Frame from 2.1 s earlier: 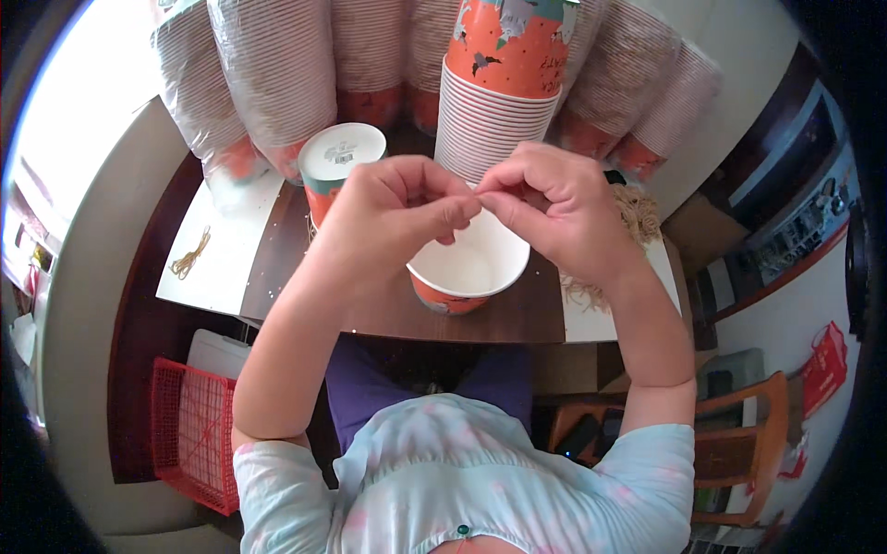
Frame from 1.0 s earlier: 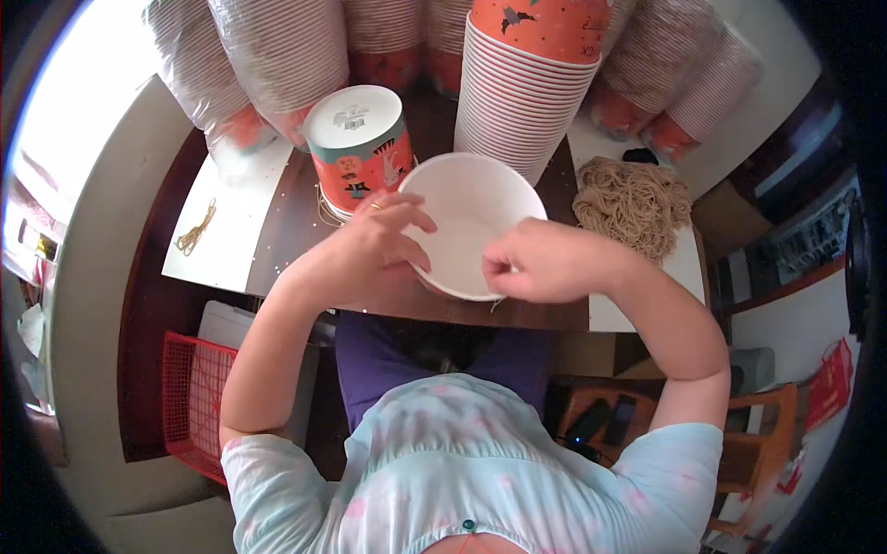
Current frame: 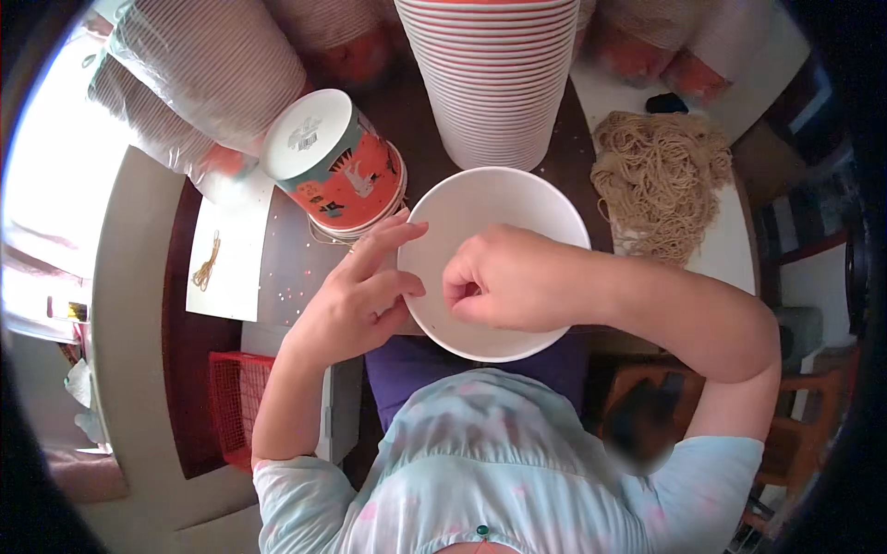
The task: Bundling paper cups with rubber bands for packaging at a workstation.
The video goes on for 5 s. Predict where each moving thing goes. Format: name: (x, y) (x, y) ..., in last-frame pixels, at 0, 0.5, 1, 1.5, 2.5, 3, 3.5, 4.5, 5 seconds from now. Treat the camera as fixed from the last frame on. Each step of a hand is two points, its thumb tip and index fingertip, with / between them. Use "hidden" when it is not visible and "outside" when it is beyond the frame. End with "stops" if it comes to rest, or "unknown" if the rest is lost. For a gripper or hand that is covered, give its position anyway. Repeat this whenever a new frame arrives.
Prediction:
orange paper bucket with white inside: (492, 263) (491, 262) (493, 262) (494, 260) (491, 258) (461, 256) stops
length of tan twine: hidden hidden hidden hidden (449, 310) (444, 320) (451, 309) (473, 327) (472, 324)
left hand: (402, 301)/(416, 289) (404, 303)/(419, 288) (405, 305)/(420, 289) (408, 303)/(420, 288) (448, 328)/(437, 314) (433, 333)/(429, 335) (450, 319)/(440, 299) (472, 351)/(480, 347) (475, 362)/(472, 347)
right hand: (470, 306)/(466, 309) (460, 305)/(456, 309) (461, 310)/(457, 313) (457, 306)/(454, 310) (458, 314)/(458, 307) (480, 334)/(473, 304) (478, 329)/(473, 306) (482, 364)/(485, 343) (480, 342)/(474, 330)

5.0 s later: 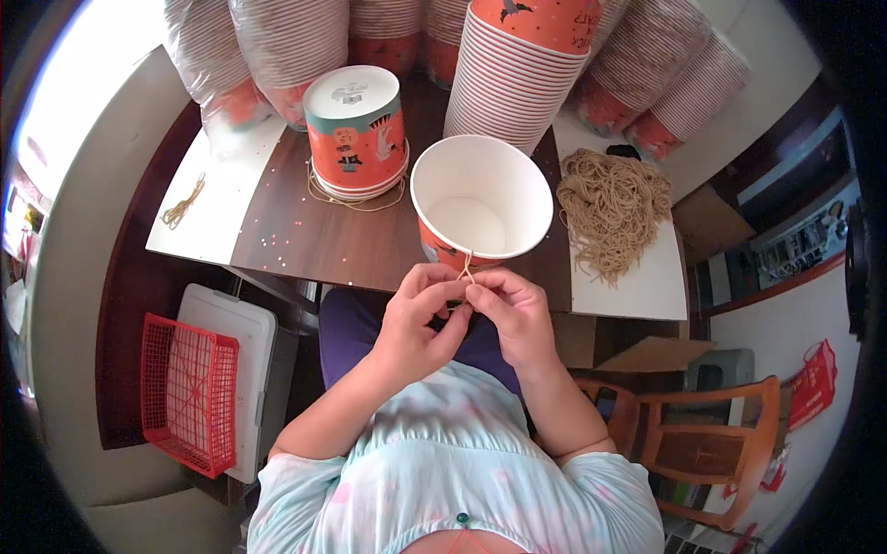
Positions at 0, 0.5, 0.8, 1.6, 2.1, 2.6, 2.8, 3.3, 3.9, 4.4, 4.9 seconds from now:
orange paper bucket with white inside: (480, 204) (480, 204) (480, 204) (480, 204) (480, 204) (480, 204) (480, 204) (480, 204) (485, 214) (425, 211) (408, 210)
length of tan twine: (467, 271) (463, 266) (475, 265) (456, 279) (455, 286) (470, 284) (463, 275) (465, 273) (469, 289) (451, 287) (435, 282)
left hand: (465, 306)/(466, 289) (446, 301)/(459, 276) (451, 328)/(471, 273) (448, 292)/(445, 257) (450, 279)/(460, 266) (442, 276)/(452, 286) (452, 284)/(465, 289) (453, 291)/(465, 283) (468, 291)/(475, 274) (451, 291)/(454, 295) (442, 290)/(443, 295)
right hand: (472, 288)/(465, 280) (462, 289)/(459, 283) (456, 305)/(455, 291) (475, 290)/(474, 287) (462, 280)/(463, 282) (470, 287)/(466, 285) (457, 297)/(458, 287) (459, 307)/(469, 301) (476, 313)/(483, 306) (461, 289)/(457, 277) (464, 286)/(464, 271)

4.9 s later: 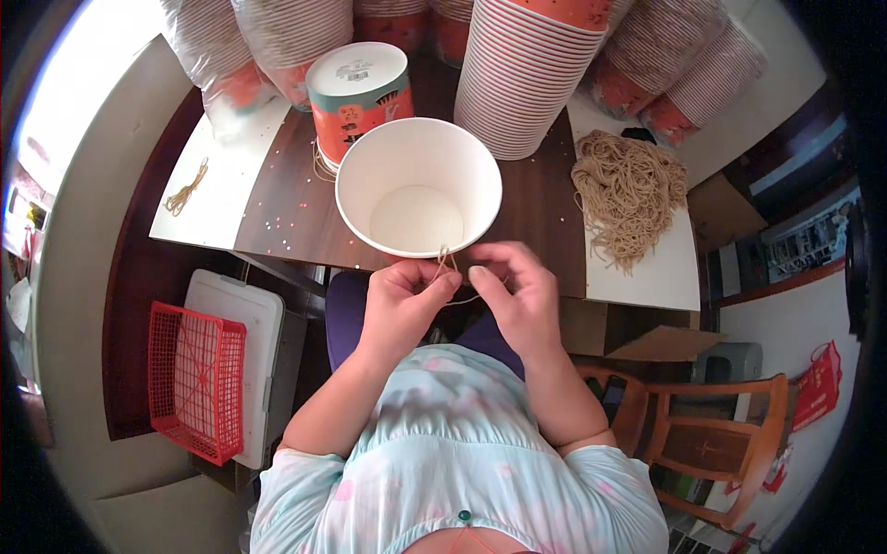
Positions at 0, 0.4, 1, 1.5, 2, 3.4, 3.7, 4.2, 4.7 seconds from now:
orange paper bucket with white inside: (419, 190) (417, 187) (423, 181) (411, 187) (400, 186) (403, 181) (408, 181) (407, 183) (394, 184)
length of tan twine: (446, 266) (457, 290) (448, 258) (430, 268) (430, 262) (427, 258) (431, 252) (425, 261) (418, 265)
left hand: (454, 274)/(455, 280) (452, 271)/(447, 275) (448, 265)/(447, 274) (444, 274)/(447, 278) (437, 266)/(444, 269) (427, 274)/(411, 258) (433, 274)/(428, 255) (422, 275)/(421, 265) (414, 276)/(409, 271)
right hand: (477, 270)/(477, 254) (457, 263)/(428, 237) (462, 262)/(457, 247) (447, 269)/(432, 262) (458, 258)/(437, 256) (447, 253)/(431, 247) (451, 257)/(435, 251) (448, 254)/(433, 254) (436, 253)/(423, 247)

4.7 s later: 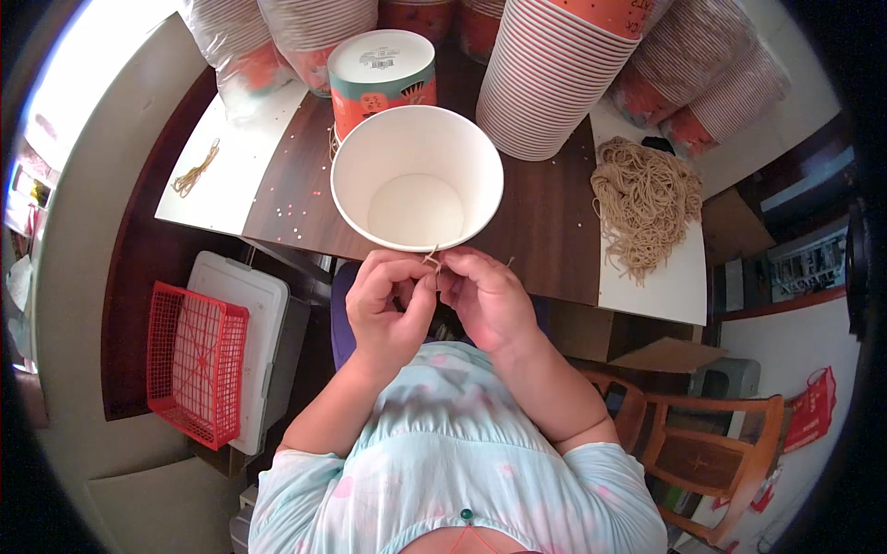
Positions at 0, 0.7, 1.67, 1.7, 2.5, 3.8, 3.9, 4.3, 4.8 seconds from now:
orange paper bucket with white inside: (417, 180) (413, 181) (413, 177) (414, 177) (419, 178) (399, 183) (401, 180) (424, 179) (461, 192)
length of tan twine: (434, 263) (439, 260) (439, 259) (438, 259) (447, 251) (441, 257) (436, 255) (442, 280) (419, 278)
left hand: (429, 274)/(425, 269) (432, 271)/(428, 268) (438, 279)/(426, 260) (441, 278)/(427, 258) (441, 276)/(446, 256) (425, 271)/(423, 263) (425, 271)/(422, 260) (436, 308)/(438, 308) (357, 302)/(360, 303)
right hand: (453, 252)/(440, 245) (445, 273)/(448, 269) (452, 256)/(439, 253) (452, 256)/(439, 254) (457, 259)/(447, 264) (457, 237)/(472, 231) (459, 237)/(473, 230) (436, 272)/(437, 261) (531, 255)/(534, 245)

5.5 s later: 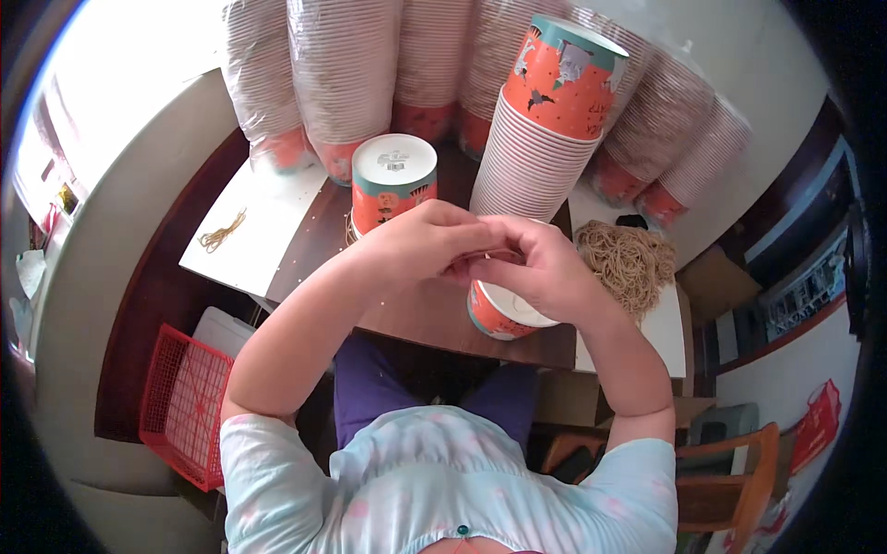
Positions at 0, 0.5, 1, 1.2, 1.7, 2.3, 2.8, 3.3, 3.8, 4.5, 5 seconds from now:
orange paper bucket with white inside: (510, 298) (510, 298) (510, 298) (515, 281) (498, 297) (502, 301) (496, 304) (500, 301) (502, 302) (513, 302) (519, 304)
length of tan twine: (492, 255) (491, 276) (551, 282) (549, 286) (534, 314) (530, 328) (522, 331) (527, 327) (522, 321) (539, 325) (465, 282)
left hand: (497, 230)/(493, 263) (479, 280)/(481, 296) (491, 244)/(484, 222) (464, 256)/(464, 240) (451, 249)/(462, 247) (447, 259)/(463, 248) (455, 255)/(458, 255) (475, 262)/(457, 252) (474, 269)/(445, 259) (448, 267)/(456, 270) (452, 286)/(461, 276)
right hand: (477, 269)/(468, 232) (508, 274)/(506, 259) (526, 226)/(525, 225) (533, 237)/(530, 236) (528, 258)/(528, 257) (548, 261)/(551, 259) (539, 265)/(544, 263) (541, 263)/(544, 261) (533, 259)/(534, 258) (481, 274)/(482, 277) (471, 278)/(472, 285)

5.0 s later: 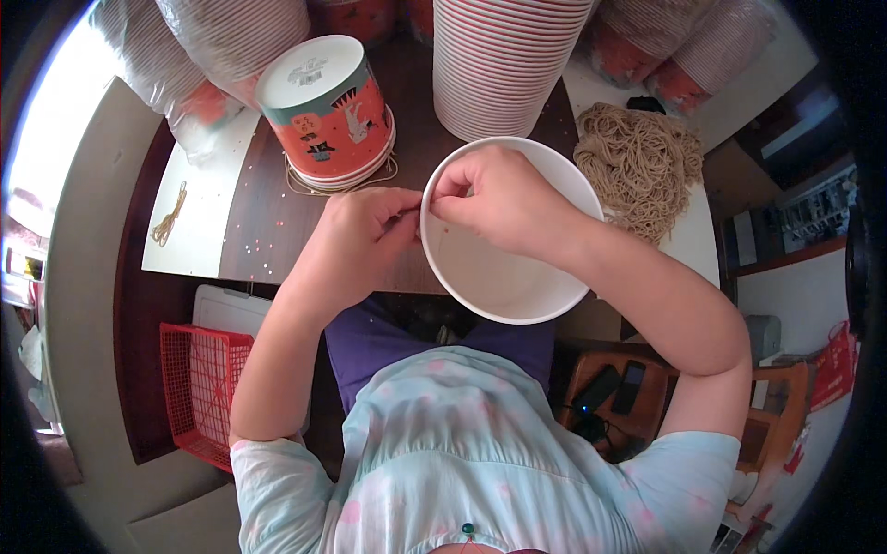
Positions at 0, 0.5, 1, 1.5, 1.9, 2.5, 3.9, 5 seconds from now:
orange paper bucket with white inside: (511, 233) (494, 211) (480, 198) (474, 237) (462, 218) (446, 239) (354, 217) (357, 205)
length of tan twine: (431, 209) (418, 214) (463, 249) (375, 233) (378, 263) (431, 282) (367, 249) (367, 246)
left hand: (412, 219)/(425, 202) (389, 223)/(397, 226) (372, 241)/(379, 247) (392, 281)/(411, 265) (371, 279)/(383, 276) (385, 330)/(376, 329) (376, 315)/(373, 308) (377, 319)/(376, 314)
right hand: (439, 203)/(443, 211) (465, 278)/(455, 193) (526, 284)/(517, 246) (391, 225)/(391, 201) (408, 302)/(398, 278) (431, 352)/(428, 342) (411, 291)/(385, 295) (411, 276)/(405, 274)

